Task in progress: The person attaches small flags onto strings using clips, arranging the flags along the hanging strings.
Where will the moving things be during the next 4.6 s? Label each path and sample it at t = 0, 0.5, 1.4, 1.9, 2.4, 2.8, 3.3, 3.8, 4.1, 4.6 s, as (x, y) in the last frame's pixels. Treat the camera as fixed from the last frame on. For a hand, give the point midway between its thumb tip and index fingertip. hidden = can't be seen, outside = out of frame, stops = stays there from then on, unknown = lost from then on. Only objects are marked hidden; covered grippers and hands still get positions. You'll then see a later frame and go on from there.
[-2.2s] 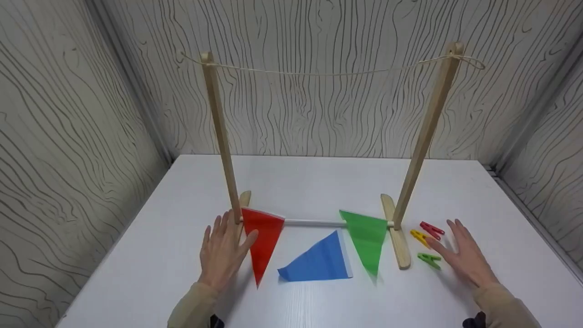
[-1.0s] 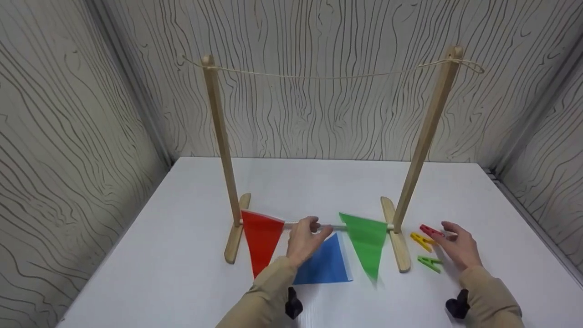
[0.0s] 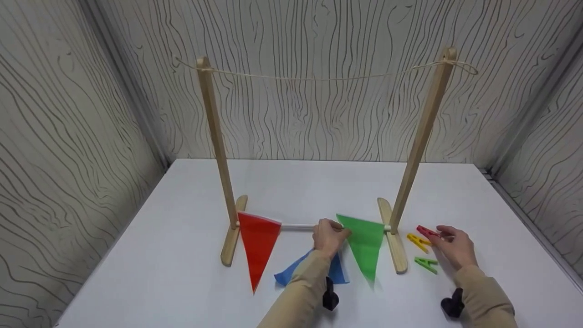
green triangular flag: (364, 242) (364, 242) (359, 241) (359, 228) (356, 219) (353, 205) (354, 192) (361, 172) (364, 161) (372, 147)
red clothespin: (428, 233) (428, 233) (427, 229) (423, 218) (418, 201) (419, 186) (432, 167) (438, 141) (431, 129) (431, 112)
left hand: (352, 237) (350, 236) (354, 231) (357, 222) (359, 210) (357, 198) (347, 173) (351, 153) (358, 144) (361, 128)
right hand: (441, 239) (440, 240) (439, 240) (433, 229) (430, 213) (429, 199) (442, 181) (451, 153) (449, 142) (453, 120)

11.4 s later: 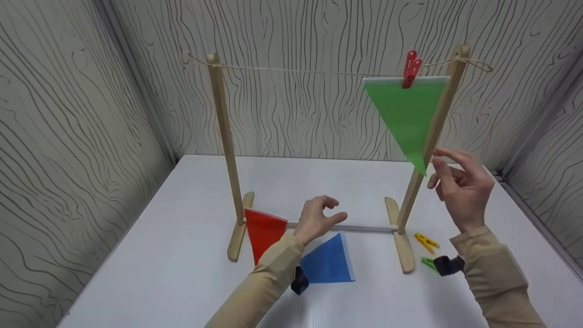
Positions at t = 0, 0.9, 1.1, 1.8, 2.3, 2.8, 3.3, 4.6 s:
blue triangular flag: (325, 264) (325, 264) (325, 264) (330, 266) (329, 265) (328, 263) (328, 257) (322, 219)
green clothespin: (429, 263) (429, 263) (429, 263) (429, 263) (432, 264) (433, 263) (434, 262) (416, 226)
left hand: (349, 217) (343, 248) (343, 250) (339, 251) (340, 251) (341, 246) (342, 237) (327, 194)
right hand: (444, 165) (441, 240) (441, 248) (445, 263) (441, 268) (439, 271) (441, 271) (420, 236)

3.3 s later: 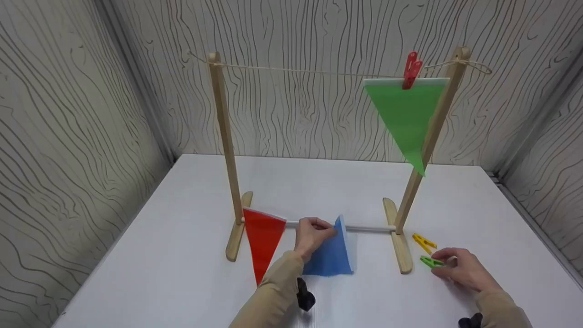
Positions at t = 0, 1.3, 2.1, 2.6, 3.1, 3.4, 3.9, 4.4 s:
blue triangular flag: (326, 257) (321, 219) (323, 191) (326, 182) (325, 163) (327, 152) (323, 144) (329, 131)
green clothespin: (431, 262) (414, 227) (406, 203) (394, 192) (395, 169) (392, 149) (383, 115) (366, 88)
left hand: (340, 237) (325, 194) (319, 175) (317, 161) (313, 144) (313, 136) (314, 122) (310, 106)
right hand: (439, 271) (417, 236) (413, 210) (407, 202) (408, 177) (407, 154) (402, 113) (388, 89)

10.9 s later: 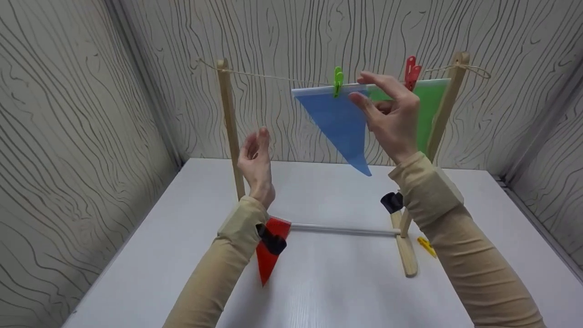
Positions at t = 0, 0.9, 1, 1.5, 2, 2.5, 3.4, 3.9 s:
left hand: (269, 142) (268, 206) (266, 215) (263, 232) (263, 235) (264, 237) (266, 239) (267, 241)
right hand: (363, 95) (384, 158) (387, 168) (407, 201) (421, 215) (432, 229) (441, 256) (440, 259)

